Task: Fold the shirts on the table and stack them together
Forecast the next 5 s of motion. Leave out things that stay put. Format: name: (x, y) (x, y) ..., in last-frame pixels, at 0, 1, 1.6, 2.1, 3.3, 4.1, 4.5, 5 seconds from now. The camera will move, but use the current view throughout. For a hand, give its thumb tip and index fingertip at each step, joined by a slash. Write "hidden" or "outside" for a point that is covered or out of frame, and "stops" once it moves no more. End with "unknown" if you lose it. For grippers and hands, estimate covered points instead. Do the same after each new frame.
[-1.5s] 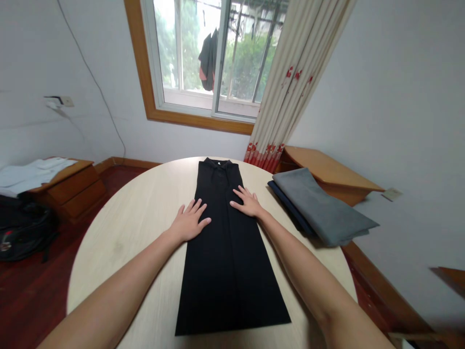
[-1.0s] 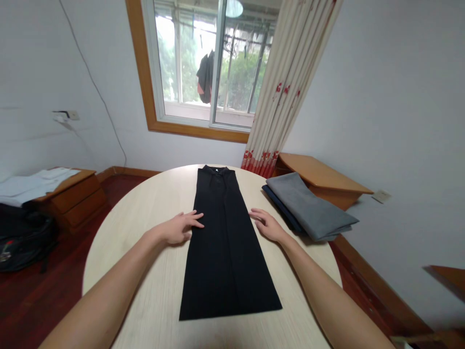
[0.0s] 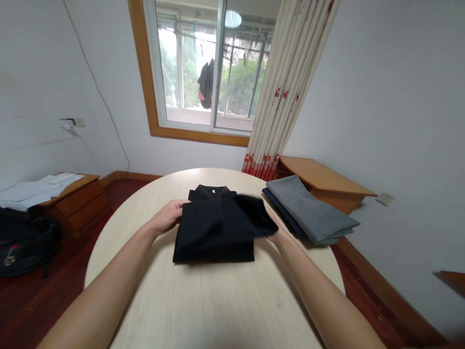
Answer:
black collared shirt: (218, 226) (218, 247) (219, 246) (219, 245) (218, 245) (217, 232) (217, 235) (218, 237)
left hand: (199, 213)/(196, 218) (197, 240)/(187, 242) (196, 204)/(194, 202) (194, 207)/(197, 202) (197, 198)/(192, 201) (224, 250)/(223, 234) (199, 257)/(202, 239) (182, 278)/(198, 253)
right hand: (244, 209)/(244, 219) (256, 249)/(250, 246) (239, 210)/(237, 205) (237, 213)/(237, 203) (235, 202)/(238, 206) (221, 237)/(219, 223) (245, 244)/(240, 232) (259, 261)/(240, 250)

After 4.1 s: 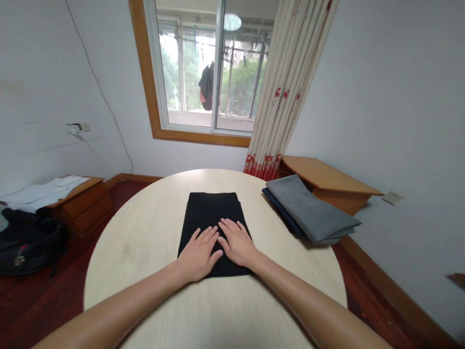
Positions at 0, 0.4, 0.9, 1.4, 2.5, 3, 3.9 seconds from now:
black collared shirt: (215, 231) (215, 235) (216, 236) (215, 213) (219, 236) stops
left hand: (221, 249)/(222, 233) (197, 255)/(200, 238) (180, 276)/(196, 252) (188, 199)/(190, 204) (193, 232)/(190, 226) (195, 219)/(189, 217) (205, 231)/(203, 214)
right hand: (219, 236)/(217, 222) (243, 243)/(238, 231) (257, 260)/(238, 249) (248, 204)/(245, 208) (246, 230)/(253, 229) (247, 218)/(248, 216) (236, 220)/(238, 216)

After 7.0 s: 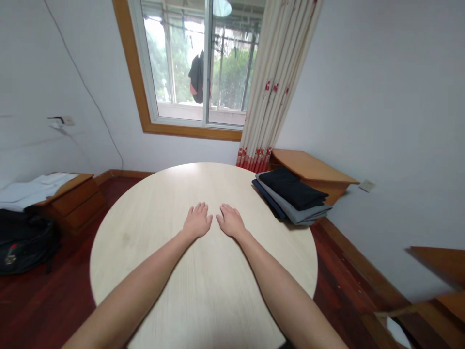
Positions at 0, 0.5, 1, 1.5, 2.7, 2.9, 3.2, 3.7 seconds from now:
black collared shirt: (292, 188) (292, 188) (292, 188) (292, 188) (230, 217) (233, 217) (223, 220) (218, 221)
left hand: (211, 212)/(208, 203) (212, 215)/(210, 206) (212, 215)/(210, 206) (210, 219)/(211, 211) (219, 227)/(219, 208) (216, 220)/(218, 215) (194, 197)/(194, 196) (191, 210)/(200, 206)
right hand: (218, 214)/(220, 205) (217, 215)/(219, 207) (218, 216)/(219, 208) (268, 192)/(265, 190) (239, 203)/(237, 202) (253, 201)/(250, 198) (249, 206)/(248, 203) (248, 215)/(241, 209)

